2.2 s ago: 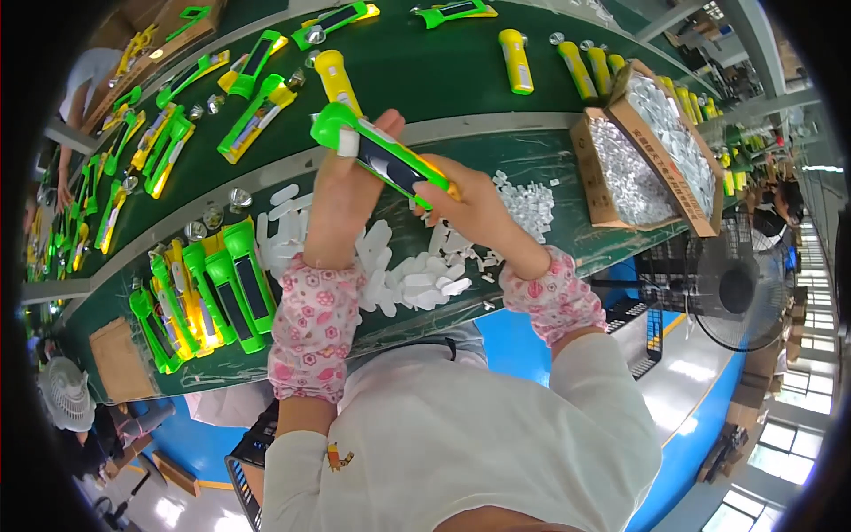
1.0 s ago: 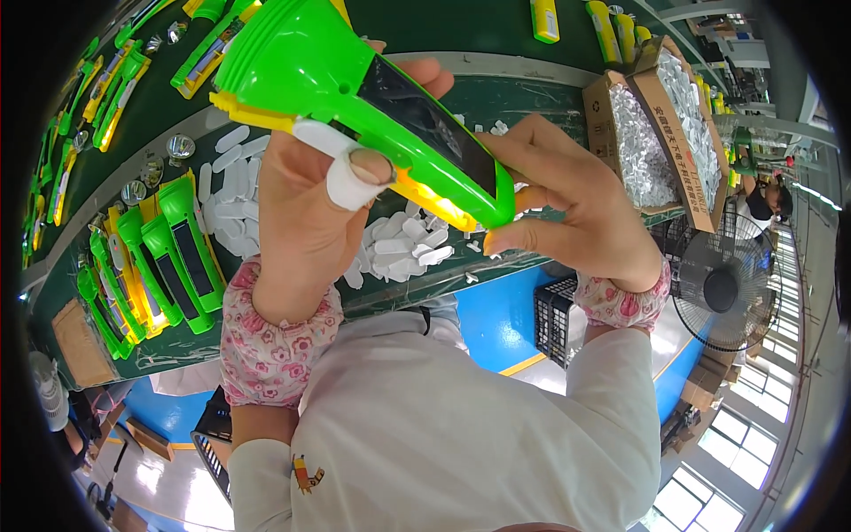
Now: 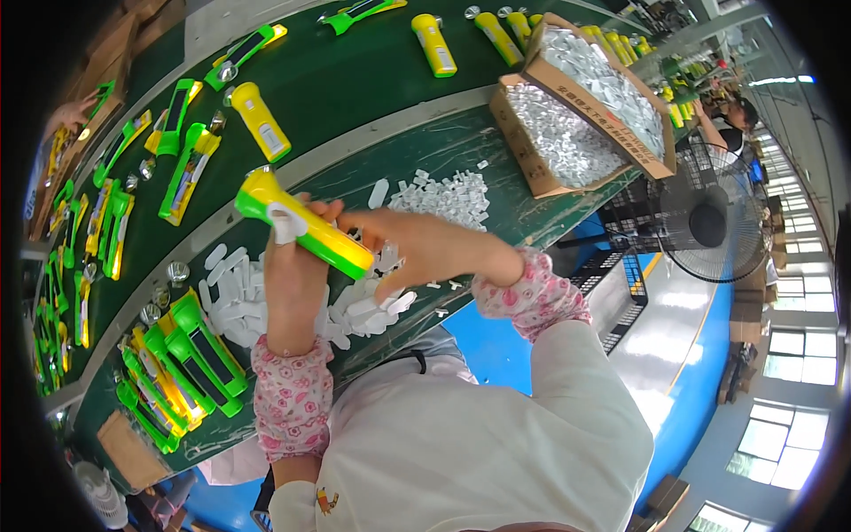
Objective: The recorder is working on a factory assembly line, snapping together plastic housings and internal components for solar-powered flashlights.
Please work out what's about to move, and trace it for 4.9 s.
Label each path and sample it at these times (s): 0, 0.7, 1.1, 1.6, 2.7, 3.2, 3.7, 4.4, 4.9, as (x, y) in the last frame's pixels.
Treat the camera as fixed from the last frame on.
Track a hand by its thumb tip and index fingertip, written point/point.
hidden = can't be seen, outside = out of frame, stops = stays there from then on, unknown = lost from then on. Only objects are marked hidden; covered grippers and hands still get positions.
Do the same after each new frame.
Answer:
green and yellow flashlight: (303, 226) (267, 241) (265, 251) (292, 235) (346, 74) (312, 91) (218, 156) stops
green and yellow flashlight: (362, 13) (362, 13) (362, 13) (362, 13) (399, 7) (296, 81) (238, 211) (248, 216) (250, 262)
small white switch button: hidden (377, 179) (325, 197) hidden hidden hidden hidden hidden hidden
white oval plastic cover: hidden hidden hidden hidden hidden hidden hidden (337, 156) (282, 218)
left hand: (272, 213)/(306, 196) (289, 197)/(316, 176) (317, 214)/(301, 177) (331, 206)/(309, 177) (360, 76)/(343, 72) (297, 82)/(335, 60) (234, 180)/(257, 150) (236, 201)/(263, 162) (267, 218)/(289, 169)
right hand: (378, 278)/(356, 230) (392, 172)/(378, 167) (333, 199)/(325, 188) (329, 181)/(336, 130) (421, 3)/outside (340, 104)/(381, 74) (307, 181)/(322, 159) (345, 166)/(333, 151) (288, 219)/(266, 200)

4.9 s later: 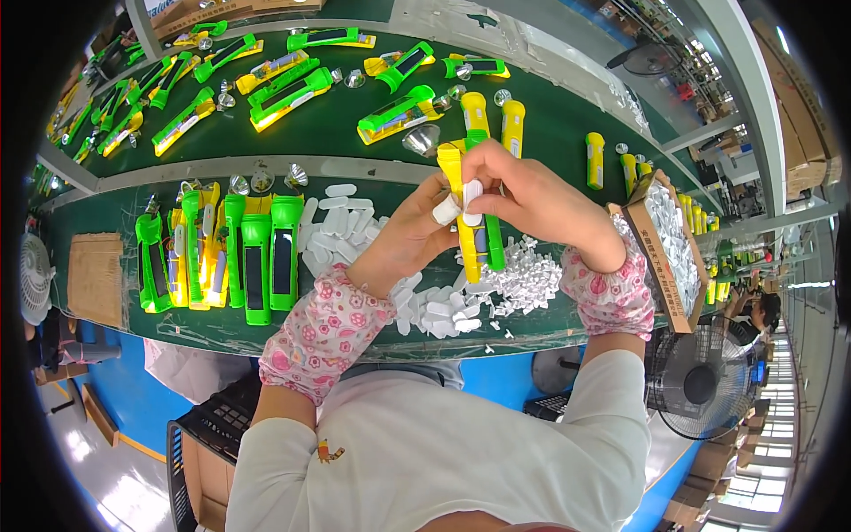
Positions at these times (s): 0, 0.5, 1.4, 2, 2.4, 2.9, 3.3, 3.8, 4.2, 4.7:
green and yellow flashlight: (472, 210) (454, 182) (457, 180) (462, 193) (456, 194) (457, 195) (478, 201) (385, 187) (456, 205) (447, 224)
white oval plastic cover: (472, 202) (451, 187) (419, 166) (425, 169) (423, 171) (420, 178) hidden hidden hidden hidden
small white switch button: hidden hidden hidden hidden hidden hidden hidden hidden (471, 212) (441, 211)
left hand: (454, 194)/(473, 175) (429, 161)/(455, 155) (434, 162)/(448, 159) (442, 167)/(454, 162) (442, 170)/(450, 168) (434, 172)/(444, 168) (418, 171)/(433, 156) (340, 161)/(362, 169) (432, 200)/(433, 182) (437, 223)/(431, 197)
right hand: (474, 205)/(472, 183) (473, 214)/(488, 177) (495, 193)/(479, 178) (504, 210)/(492, 189) (493, 209)/(483, 190) (455, 232)/(464, 190) (456, 264)/(455, 217) (504, 238)/(514, 229) (476, 214)/(476, 204) (445, 210)/(464, 192)

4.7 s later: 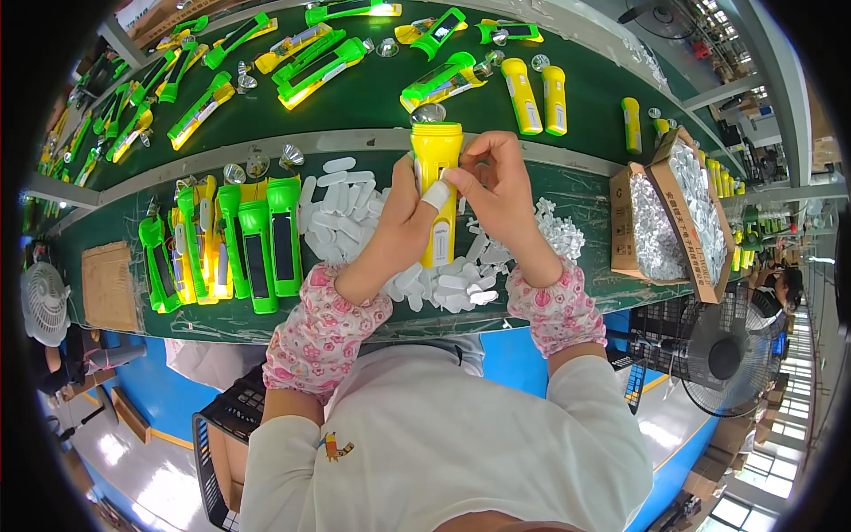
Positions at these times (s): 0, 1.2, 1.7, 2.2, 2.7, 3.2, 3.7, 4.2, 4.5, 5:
green and yellow flashlight: (436, 193) (392, 75) (440, 74) stops
green and yellow flashlight: (511, 31) (531, 27) (503, 104) (366, 118) (397, 135) (427, 145) (426, 139) (423, 141) (421, 145) (431, 147)
white oval plastic cover: hidden hidden hidden hidden (477, 169) (440, 149) (416, 137) hidden hidden hidden
left hand: (441, 187)/(433, 159) (433, 75)/(417, 57) (418, 72)/(452, 64) (345, 101)/(386, 90) (380, 119)/(408, 108) (416, 148)/(430, 105) (398, 121)/(425, 105) (397, 120)/(418, 107) (389, 115)/(415, 102) (429, 134)/(433, 123)
right hand: (449, 172)/(468, 152) (555, 47)/(560, 37) (542, 149)/(553, 115) (451, 210)/(440, 187) (487, 178)/(485, 161) (450, 160)/(446, 129) (469, 148)/(471, 119) (490, 148)/(467, 132) (466, 183)/(461, 136) (465, 192)/(461, 144)

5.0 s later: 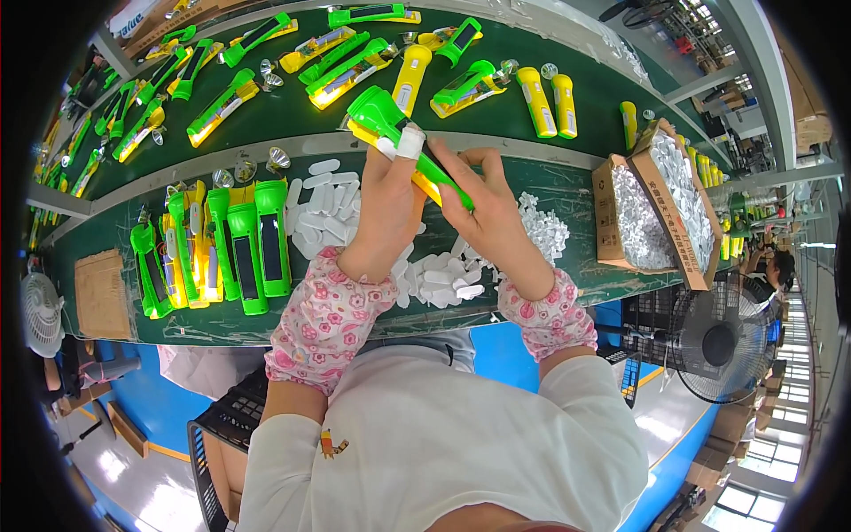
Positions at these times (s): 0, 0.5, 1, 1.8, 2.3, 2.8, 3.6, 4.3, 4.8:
green and yellow flashlight: (410, 146) (409, 154) (349, 164) (447, 184) (436, 181) (467, 162) (522, 123) (553, 103) (553, 103)
green and yellow flashlight: (455, 41) (455, 41) (455, 41) (455, 41) (455, 41) (455, 41) (486, 56) (414, 148) (272, 204)
green and yellow flashlight: (468, 88) (468, 88) (468, 88) (468, 88) (468, 88) (468, 88) (217, 212) (198, 251) (198, 251)
left hand: (408, 136)/(413, 125) (381, 117)/(394, 115) (347, 139)/(361, 140) (444, 173)/(445, 159) (442, 190)/(426, 155) (473, 138)/(480, 137) (227, 256)/(195, 217) (372, 159)/(423, 139) (222, 209)/(273, 170)
right hand: (445, 191)/(439, 144) (440, 214)/(431, 165) (519, 184)/(525, 167) (467, 170)/(464, 159) (451, 171)/(478, 140) (463, 191)/(483, 131) (496, 41)/(490, 29) (449, 189)/(454, 135) (347, 186)/(347, 174)

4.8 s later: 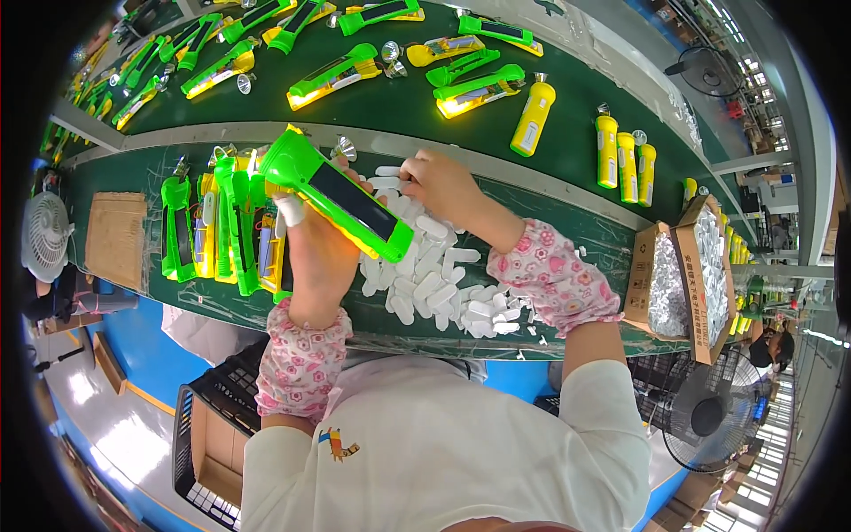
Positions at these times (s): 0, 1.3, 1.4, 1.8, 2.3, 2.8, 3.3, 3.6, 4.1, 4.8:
green and yellow flashlight: (335, 197) (446, 160) (450, 163) (463, 189) (498, 218) (493, 209) (505, 202) (481, 194) (504, 212) (522, 239)
white oval plastic cover: hidden (463, 253) (465, 254) (523, 252) (491, 215) hidden hidden hidden hidden hidden
small white switch button: hidden hidden hidden hidden hidden hidden hidden hidden (530, 213) (503, 215)
left hand: (283, 192)/(345, 162) (401, 137)/(441, 122) (405, 137)/(443, 118) (421, 172)/(454, 151) (481, 223)/(482, 183) (454, 177)/(467, 165) (470, 177)/(478, 173) (428, 162)/(449, 172) (462, 184)/(481, 183) (495, 228)/(491, 194)
right hand: (407, 192)/(409, 179) (493, 246)/(487, 229) (473, 264)/(468, 243) (528, 254)/(522, 240) (501, 238)/(505, 201) (529, 225)/(520, 189) (482, 246)/(485, 200) (495, 247)/(488, 218) (535, 225)/(536, 218) (504, 216)/(528, 178)

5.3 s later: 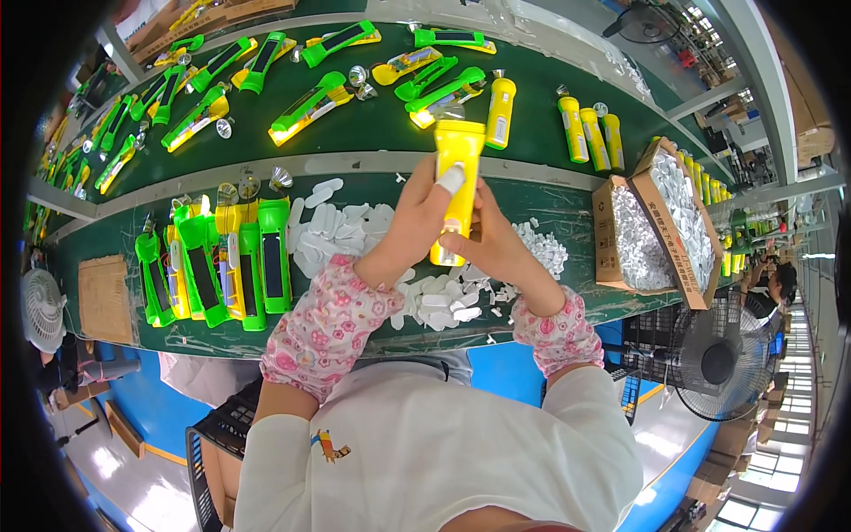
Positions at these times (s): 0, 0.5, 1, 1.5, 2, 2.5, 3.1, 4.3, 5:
green and yellow flashlight: (455, 190) (543, 117) (546, 131) stops
green and yellow flashlight: (445, 97) (456, 95) (457, 119) (381, 136) (390, 169) (453, 191) (470, 208) (427, 171) (406, 169)
white oval plastic cover: hidden hidden hidden (400, 251) (458, 210) (446, 201) (475, 201) hidden hidden
left hand: (454, 170)/(468, 162) (460, 103)/(451, 91) (474, 135)/(446, 106) (382, 97)/(405, 106) (377, 148)/(399, 143) (409, 168)/(448, 152) (456, 187)/(469, 166) (415, 155)/(421, 146) (400, 154)/(408, 147)
right hand: (443, 231)/(458, 174) (539, 135)/(555, 129) (466, 112)/(452, 120) (415, 250)/(402, 243) (466, 204)/(457, 194) (452, 191)/(441, 184) (472, 217)/(487, 167) (476, 200)/(469, 172) (427, 228)/(427, 180)

